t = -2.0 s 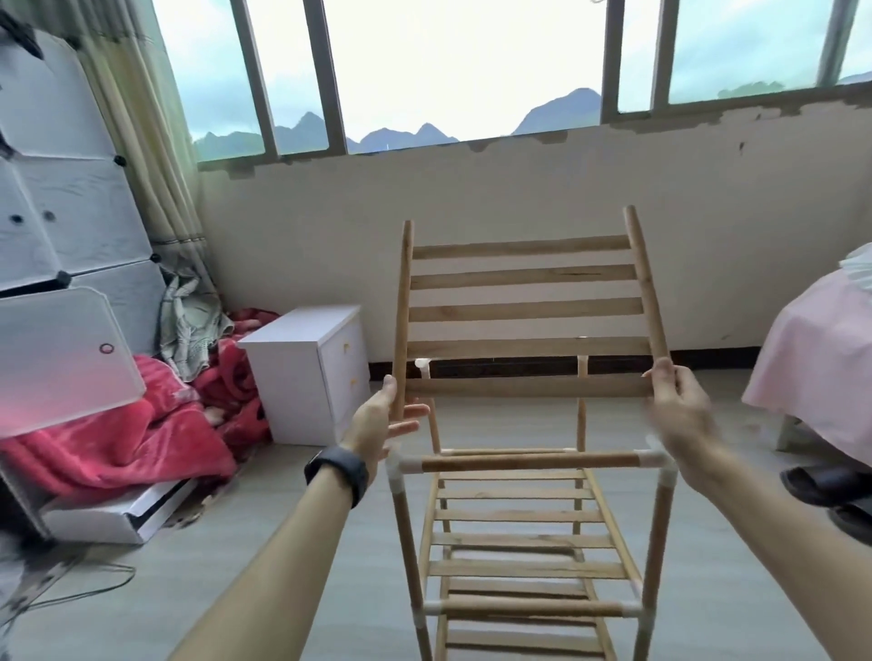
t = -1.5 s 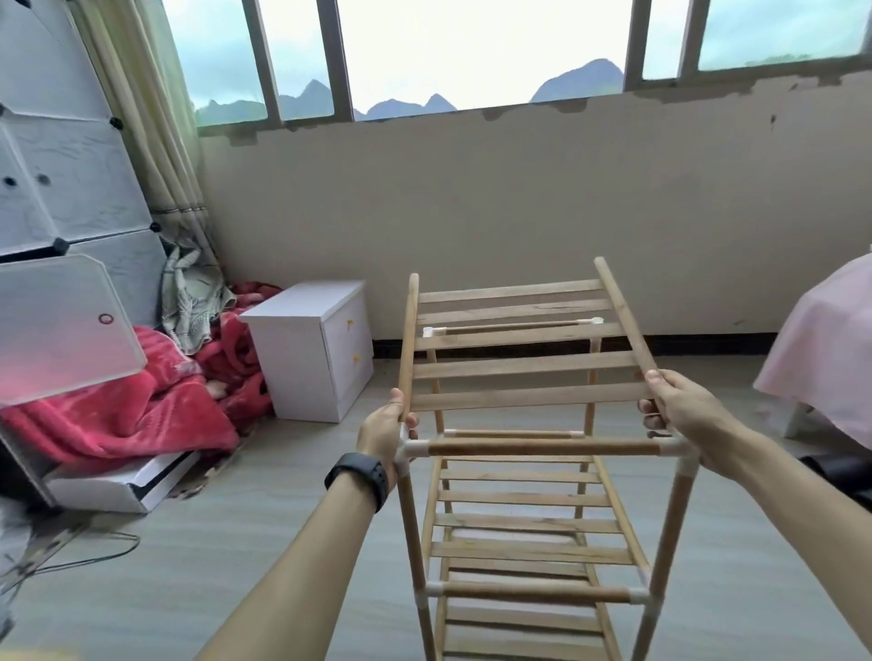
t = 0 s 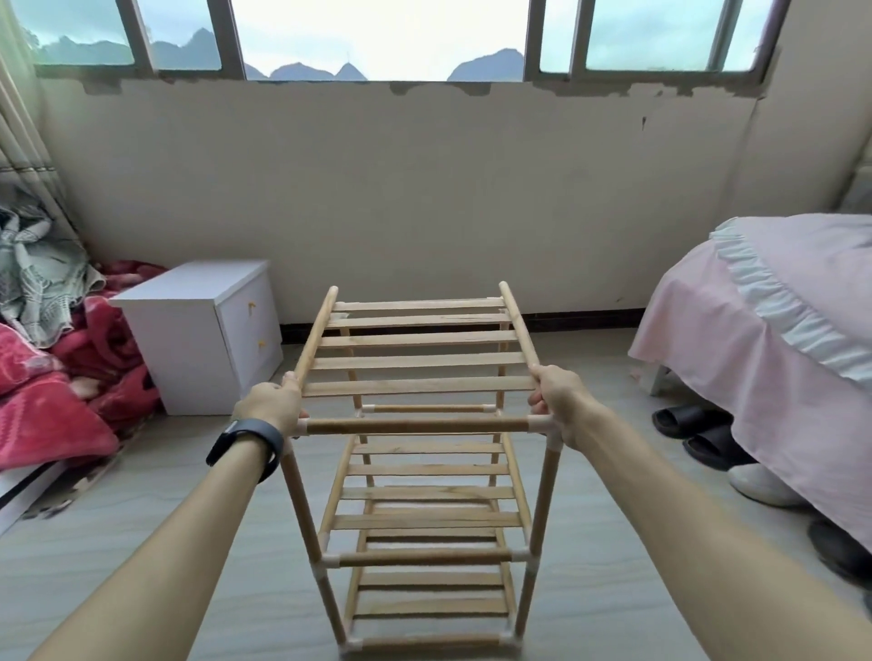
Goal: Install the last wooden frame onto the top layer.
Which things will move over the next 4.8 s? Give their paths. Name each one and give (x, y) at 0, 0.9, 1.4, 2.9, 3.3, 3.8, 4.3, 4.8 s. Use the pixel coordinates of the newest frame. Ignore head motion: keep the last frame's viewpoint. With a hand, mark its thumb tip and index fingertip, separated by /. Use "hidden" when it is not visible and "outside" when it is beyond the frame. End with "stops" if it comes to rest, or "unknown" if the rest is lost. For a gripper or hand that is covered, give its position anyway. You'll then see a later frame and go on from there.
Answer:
slatted wooden shelf panel: (418, 339) (394, 354) (393, 354) (338, 355) (327, 359) (347, 363) (342, 367) (337, 360)
wooden rack with white connectors: (426, 497) (397, 540) (396, 547) (352, 506) (350, 509) (368, 507) (369, 511) (349, 522)
left hand: (287, 371)/(292, 402) (460, 452)/(444, 435) (439, 450)/(415, 462) (244, 443)/(241, 420) (444, 397)/(446, 357) (452, 426)/(444, 407) (439, 415)/(423, 416) (429, 408)/(409, 429)
right hand: (531, 365)/(519, 383) (447, 416)/(447, 423) (437, 413)/(436, 419) (500, 389)/(501, 404) (450, 380)/(423, 403) (471, 393)/(453, 423) (451, 397)/(431, 412) (455, 411)/(421, 443)

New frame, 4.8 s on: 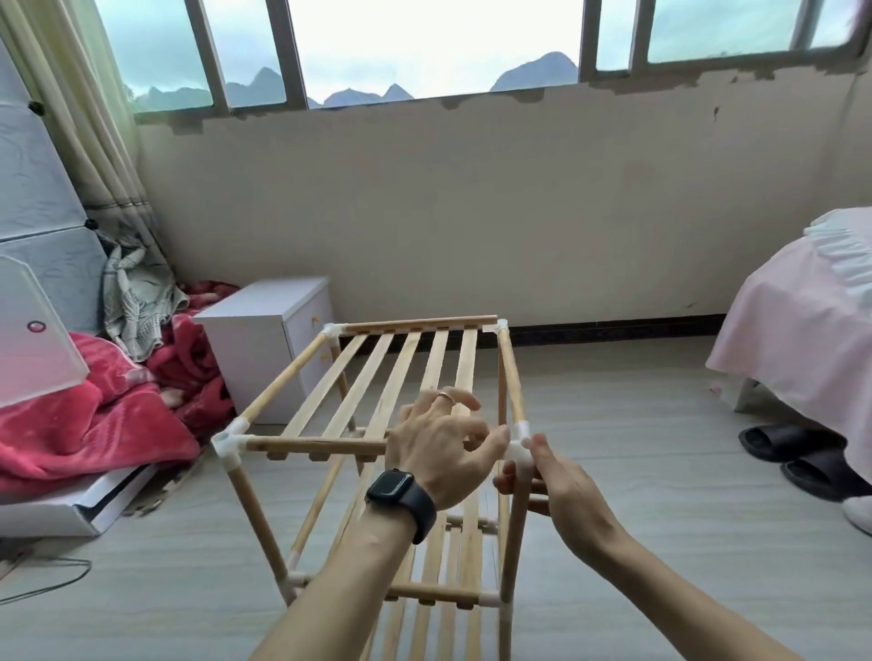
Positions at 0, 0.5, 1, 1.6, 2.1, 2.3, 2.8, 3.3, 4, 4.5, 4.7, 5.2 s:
slatted wooden shelf panel: (409, 379) (410, 428) (411, 423) (461, 373) (506, 383) (506, 387) (510, 390) (517, 388) stops
wooden rack with white connectors: (422, 545) (429, 582) (457, 562) (469, 528) (503, 547) (504, 554) (506, 558) (513, 558) (517, 564) (514, 565) (514, 567) (509, 553)
left hand: (506, 430)/(483, 450) (389, 479)/(366, 519) (532, 447)/(526, 424) (398, 424)/(420, 394) (449, 436)/(478, 456) (447, 447)/(472, 473) (456, 449)/(469, 460) (463, 449)/(469, 473) (468, 473)/(469, 473) (465, 474)/(462, 474) (443, 466)/(448, 468) (431, 464)/(430, 459)
right hand: (535, 434)/(496, 466) (514, 434)/(505, 460) (571, 383)/(558, 412) (487, 481)/(482, 485) (510, 438)/(481, 467) (488, 432)/(466, 460) (497, 439)/(486, 453) (501, 440)/(495, 455) (505, 449)/(496, 461) (495, 459)/(486, 463) (492, 456)/(481, 462) (489, 452)/(476, 466)

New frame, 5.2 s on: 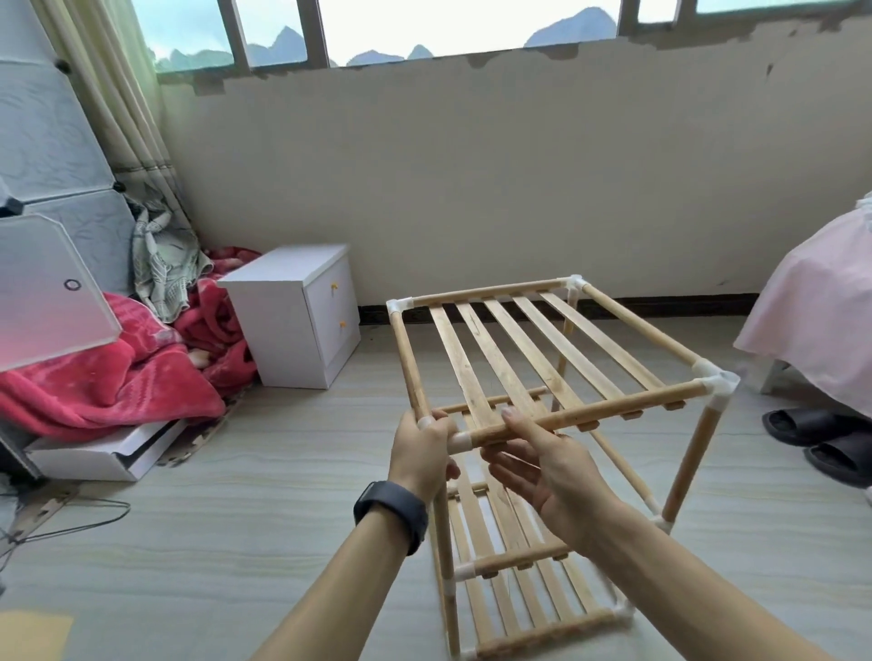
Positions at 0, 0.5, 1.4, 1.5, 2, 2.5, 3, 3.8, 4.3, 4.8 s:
slatted wooden shelf panel: (535, 352) (529, 354) (560, 363) (558, 363) (542, 363) (529, 359) (515, 347) (474, 365) (472, 365) (440, 357)
wooden rack with white connectors: (518, 511) (515, 506) (525, 519) (528, 517) (521, 508) (526, 513) (514, 496) (495, 528) (490, 534) (454, 510)
left hand: (444, 425)/(444, 420) (451, 378)/(443, 382) (384, 354)/(419, 372) (375, 360)/(418, 377) (406, 365)/(397, 366) (541, 394)/(508, 410) (423, 344)/(419, 329) (555, 463)/(532, 440) (547, 448)/(516, 462) (392, 439)/(424, 395)
right hand: (502, 414)/(489, 428) (642, 383)/(646, 392) (449, 437)/(458, 405) (451, 436)/(458, 405) (565, 456)/(567, 409) (621, 455)/(629, 447) (482, 452)/(474, 402) (605, 413)/(595, 452) (587, 422)/(599, 456) (444, 467)/(430, 485)

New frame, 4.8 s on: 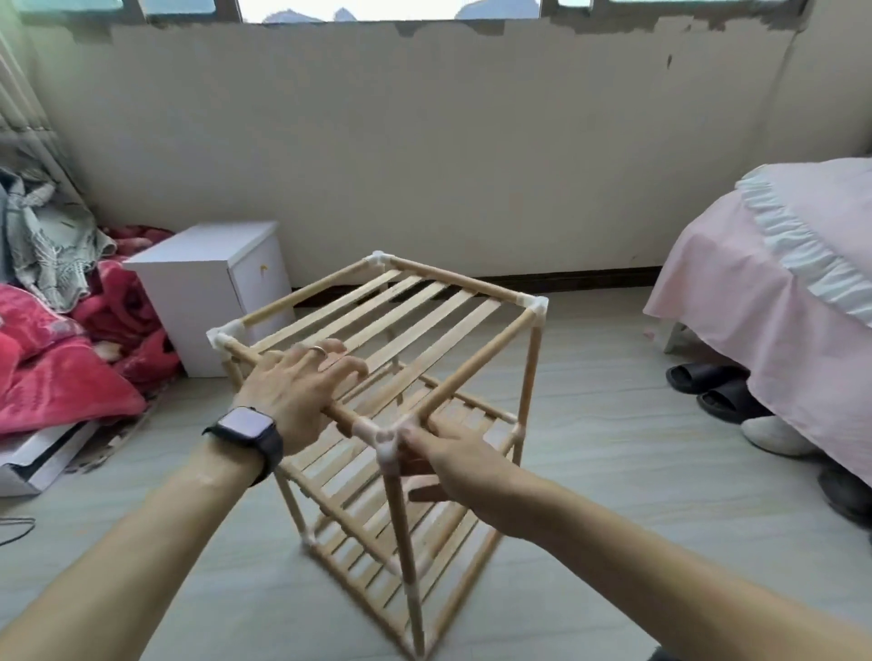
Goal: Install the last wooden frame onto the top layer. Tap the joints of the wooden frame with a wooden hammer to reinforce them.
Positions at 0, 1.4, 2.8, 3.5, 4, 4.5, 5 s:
slatted wooden shelf panel: (381, 331) (370, 349) (435, 306) (442, 307) stops
wooden rack with white connectors: (402, 477) (405, 497) (444, 443) stops
small wooden mallet: hidden hidden hidden outside outside (707, 463) (640, 268)
left hand: (337, 410)/(368, 364) (479, 384)/(475, 373) (429, 370)/(431, 321) (606, 631)/(598, 592) (555, 656)/(550, 630) (637, 471)/(634, 463) (505, 325)/(495, 298)
right hand: (391, 426)/(378, 446) (546, 329)/(505, 365) (519, 331)/(517, 337) outside outside (790, 411)/(708, 453) (636, 239)/(628, 267)

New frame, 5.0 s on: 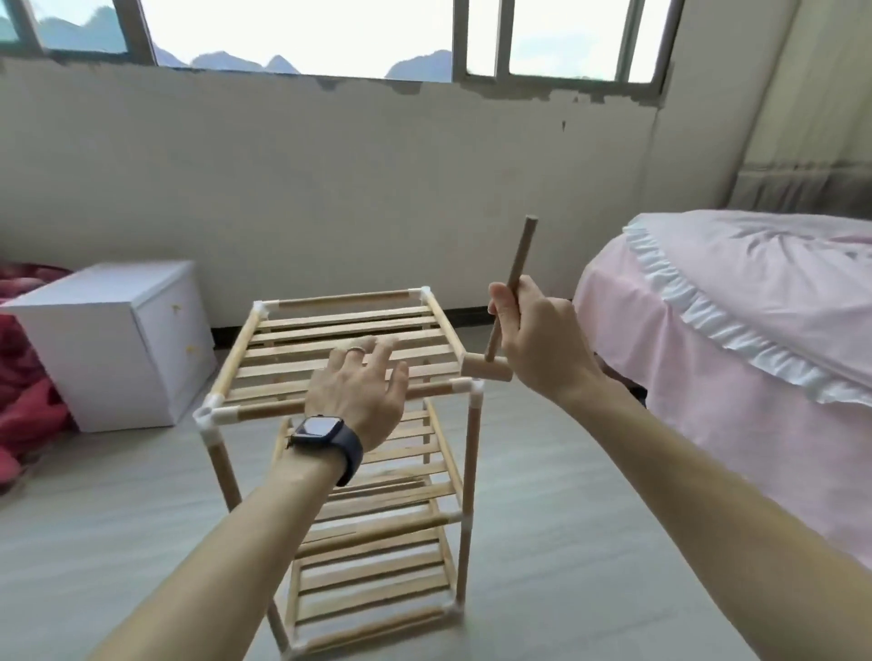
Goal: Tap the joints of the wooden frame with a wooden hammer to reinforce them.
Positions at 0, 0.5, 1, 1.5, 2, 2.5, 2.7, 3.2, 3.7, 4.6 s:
slatted wooden shelf panel: (343, 343) (343, 343) (343, 343) (343, 343) (343, 343) (343, 343) (343, 343) (343, 343) (343, 343) (360, 352)
wooden rack with white connectors: (368, 484) (368, 484) (368, 484) (368, 484) (368, 484) (368, 484) (368, 484) (368, 484) (368, 484) (397, 481)
small wooden mallet: (507, 307) (478, 278) (492, 310) (518, 379) (515, 389) (511, 385) (482, 359) (326, 356) (308, 362) (361, 395)
left hand: (400, 362)/(394, 335) (389, 374)/(382, 372) (388, 374)/(380, 380) (389, 373)/(377, 372) (390, 373)/(377, 375) (392, 372)/(378, 372) (373, 375)/(365, 343) (262, 436)/(268, 436) (331, 461)/(327, 462) (330, 463)/(328, 462)
right hand: (500, 282)/(499, 306) (477, 261)/(474, 279) (477, 308)/(475, 328) (507, 385)/(502, 376) (517, 372)/(516, 401) (511, 368)/(517, 401) (491, 361)/(485, 392) (368, 342)/(306, 350) (301, 321)/(303, 348) (374, 378)/(333, 385)

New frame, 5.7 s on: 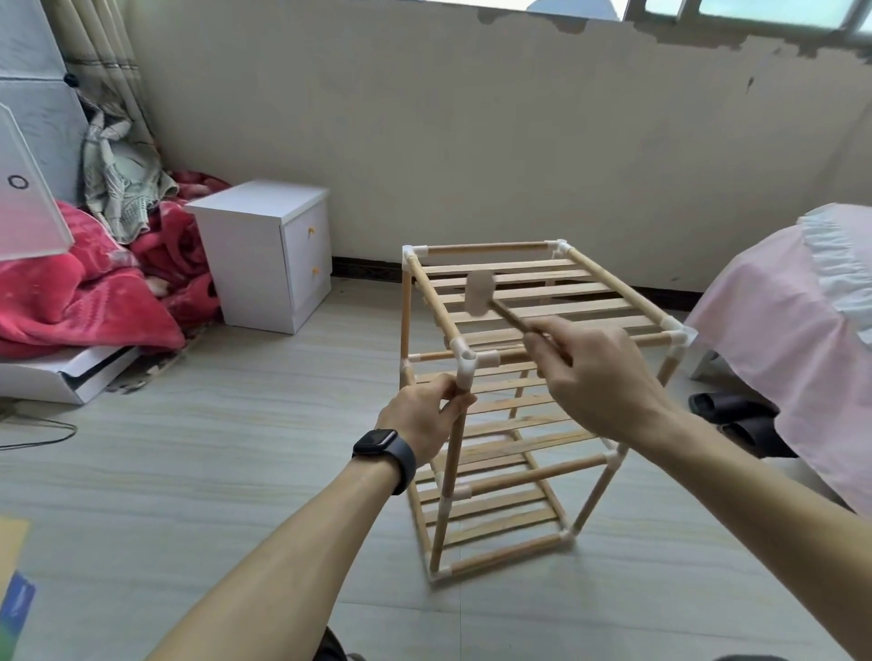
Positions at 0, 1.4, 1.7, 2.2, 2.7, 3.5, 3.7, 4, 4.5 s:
slatted wooden shelf panel: (531, 297) (599, 305) (592, 309) stops
wooden rack with white connectors: (507, 429) (542, 439) (550, 439) stops
small wooden mallet: (520, 324) (728, 384) (616, 335) (528, 353) (529, 354) (531, 285) (544, 259) (536, 299) (509, 253)
left hand: (469, 392)/(465, 392) (526, 381)/(552, 328) (488, 372)/(477, 367) (478, 374)/(478, 374) (477, 376)/(478, 378) (488, 364)/(489, 363) stops
right hand: (530, 333)/(517, 336) (721, 395)/(729, 363) (626, 362)/(609, 364) (544, 357)/(541, 371) (544, 360)/(539, 375) (554, 296)/(538, 292) (561, 225)/(542, 251) (529, 206)/(531, 246) (505, 180)/(512, 222)

